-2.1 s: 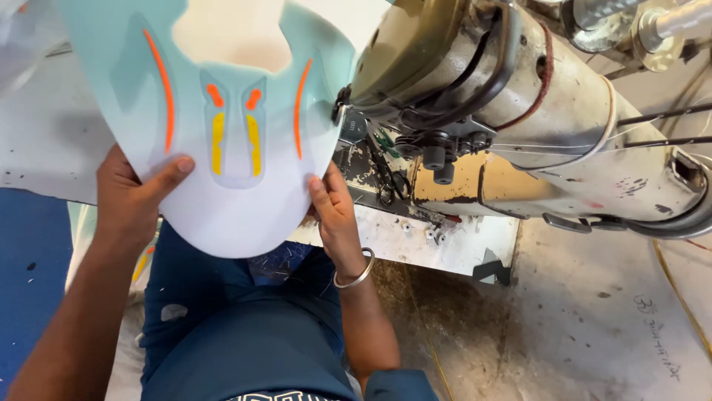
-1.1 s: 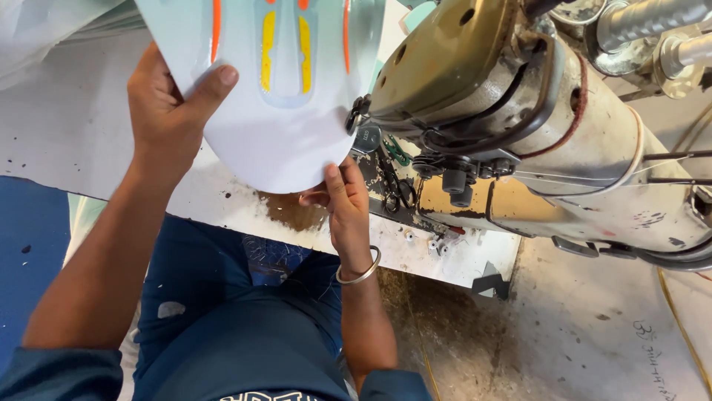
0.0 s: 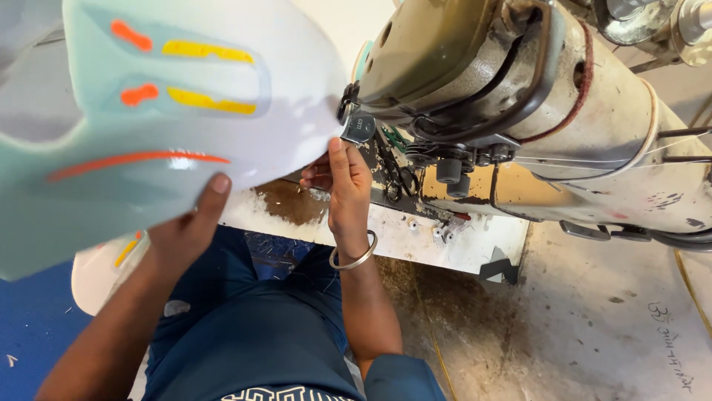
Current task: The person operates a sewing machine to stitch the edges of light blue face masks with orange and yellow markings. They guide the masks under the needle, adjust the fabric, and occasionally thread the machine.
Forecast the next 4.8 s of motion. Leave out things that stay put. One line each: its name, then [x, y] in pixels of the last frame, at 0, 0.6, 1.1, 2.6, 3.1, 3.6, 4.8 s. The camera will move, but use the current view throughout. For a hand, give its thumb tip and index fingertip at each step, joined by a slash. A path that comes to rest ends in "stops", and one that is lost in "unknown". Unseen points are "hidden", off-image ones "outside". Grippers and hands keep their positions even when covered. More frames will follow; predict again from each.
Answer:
light blue and white fabric panel with orange and yellow markings: [189, 84] [239, 133] [256, 99] [256, 24] stops
light blue and white fabric panel with orange and yellow markings: hidden hidden hidden hidden outside [229, 207] [246, 216]
left hand: [223, 182]/[216, 166] [207, 210]/[217, 182] [270, 208]/[259, 168] unknown
right hand: [341, 143]/[318, 153] [330, 149]/[316, 137] [334, 150]/[314, 137] [321, 199]/[307, 201] [266, 217]/[258, 210] [309, 199]/[330, 168] [552, 232]/[570, 234]

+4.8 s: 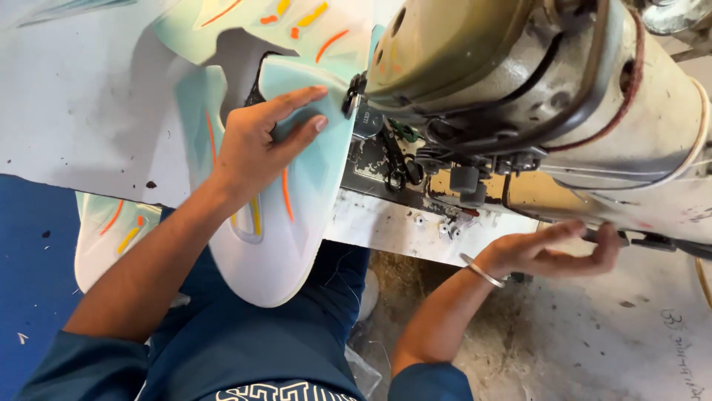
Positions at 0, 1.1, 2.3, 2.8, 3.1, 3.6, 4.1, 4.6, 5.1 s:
light blue and white fabric panel with orange and yellow markings: [261, 195] [263, 171] [259, 82] [275, 24] outside [235, 11] [202, 72] [244, 120] [283, 81]
left hand: [321, 125]/[321, 91] [325, 126]/[330, 87] [191, 104]/[178, 79] [199, 46]/[187, 32] [209, 22]/[197, 6] [197, 102]/[189, 121] [229, 182]/[219, 156] [248, 202]/[246, 193] [287, 209]/[277, 169]
right hand: [580, 228]/[599, 231] [401, 96]/[418, 83] [340, 156]/[328, 132] [345, 144]/[328, 125] [346, 139]/[327, 134] [354, 133]/[330, 147] [356, 130]/[330, 142] [348, 135]/[329, 123] [359, 132]/[338, 129]

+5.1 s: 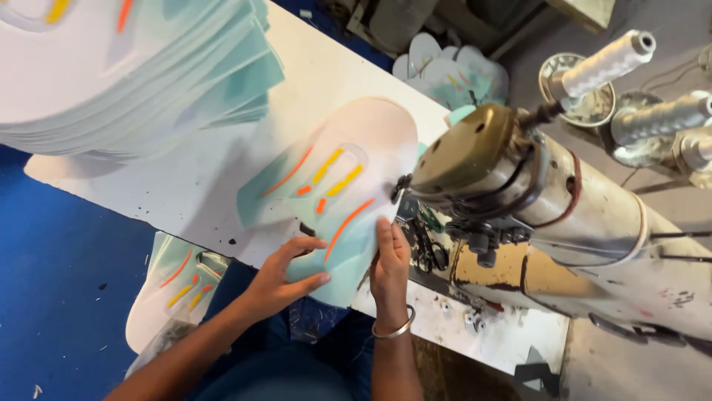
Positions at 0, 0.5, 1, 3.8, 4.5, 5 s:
light blue and white fabric panel with orange and yellow markings: [334, 184] [346, 157] [353, 145] hidden [355, 74] [355, 74]
light blue and white fabric panel with orange and yellow markings: [67, 33] hidden hidden hidden outside outside
left hand: [323, 279]/[320, 246] [339, 240]/[341, 210] [353, 201]/[356, 173] [128, 293]/[127, 281] outside outside
right hand: [385, 223]/[369, 220] [379, 228]/[364, 220] [382, 222]/[362, 220] [252, 190]/[240, 170] [346, 264]/[345, 255] [344, 259]/[345, 252]

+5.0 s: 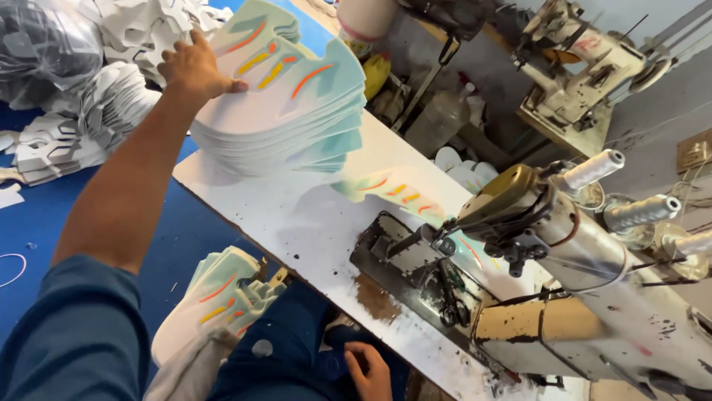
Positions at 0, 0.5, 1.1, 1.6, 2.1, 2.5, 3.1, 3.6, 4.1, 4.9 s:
light blue and white fabric panel with orange and yellow markings: [400, 196] [400, 196] [400, 196] [400, 196] [400, 196] [400, 196] [403, 210] [461, 172] hidden hidden
light blue and white fabric panel with orange and yellow markings: [270, 67] [298, 183] [330, 324] [349, 319] [357, 305] [354, 304] [352, 296] [343, 288] [325, 291] [361, 251]
left hand: [246, 93]/[191, 34] [260, 237]/[259, 218] [347, 305]/[334, 263] [393, 298]/[406, 279] [396, 277]/[403, 263] [400, 278]/[409, 266] [406, 275]/[416, 260] [390, 275]/[401, 257] [286, 283]/[283, 274] [330, 249]/[325, 230]
right hand: [348, 354]/[350, 346] [350, 344]/[347, 326] [395, 325]/[390, 311] [396, 315]/[409, 297] [454, 368]/[464, 364] outside [423, 263]/[424, 240] [449, 280]/[450, 274] [390, 315]/[388, 297] [396, 307]/[394, 288]

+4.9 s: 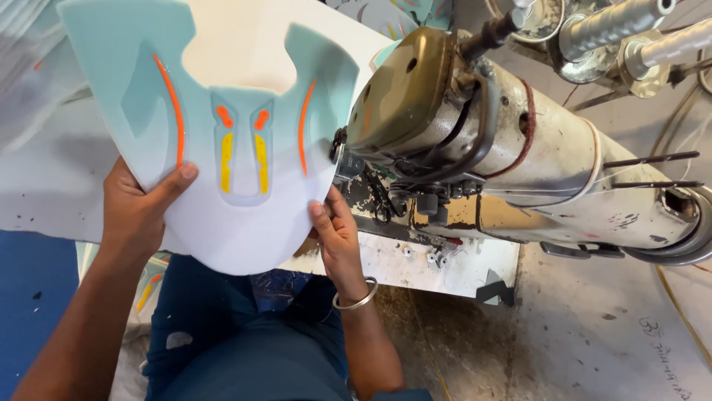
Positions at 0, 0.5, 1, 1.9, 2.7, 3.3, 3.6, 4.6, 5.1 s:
light blue and white fabric panel with orange and yellow markings: [243, 150] [250, 110] [254, 74] [194, 157] [250, 154] [263, 118] [273, 114] [251, 73] [251, 73]
left hand: [190, 169]/[175, 141] [198, 133]/[181, 114] [194, 107]/[186, 112] [228, 245]/[222, 230] [243, 250]/[233, 220] [281, 202]/[273, 169] [290, 173]/[282, 140] outside outside
right hand: [317, 204]/[313, 177] [318, 200]/[309, 180] [327, 187]/[309, 188] [327, 184]/[307, 194] [323, 193]/[308, 180] [323, 195]/[307, 181] [325, 192]/[307, 178] [332, 226]/[317, 230] [282, 236]/[270, 239]

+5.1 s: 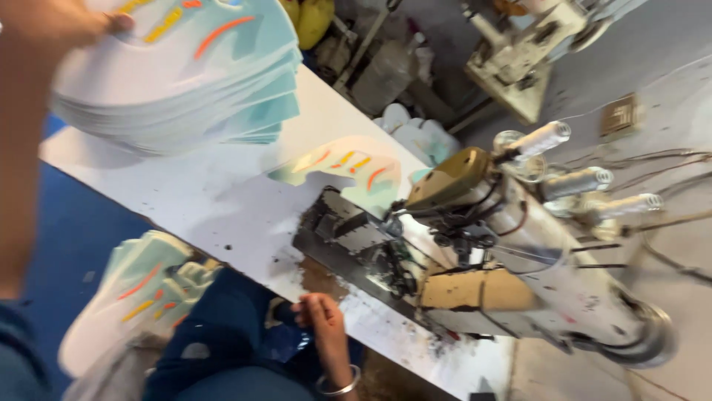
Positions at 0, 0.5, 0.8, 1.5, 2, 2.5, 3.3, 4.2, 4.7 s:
light blue and white fabric panel with orange and yellow markings: [350, 165] [350, 165] [350, 165] [350, 165] [350, 165] [350, 165] [366, 183] hidden hidden
light blue and white fabric panel with orange and yellow markings: [161, 25] [177, 72] [277, 298] [298, 316] [307, 300] [310, 293] [315, 283] [284, 276] [309, 243]
left hand: [143, 33]/[83, 0] [130, 52]/outside [233, 314]/[235, 302] [351, 285]/[363, 263] [353, 271]/[363, 252] [353, 273]/[365, 253] [354, 272]/[367, 252] [244, 277]/[244, 267] [272, 245]/[268, 228]
right hand: [314, 299]/[301, 300] [323, 317]/[310, 316] [360, 302]/[352, 281] [347, 313]/[364, 287] [494, 358]/[500, 357] [525, 387]/[536, 393] [384, 260]/[384, 251] [346, 306]/[346, 282] [348, 297]/[346, 277]

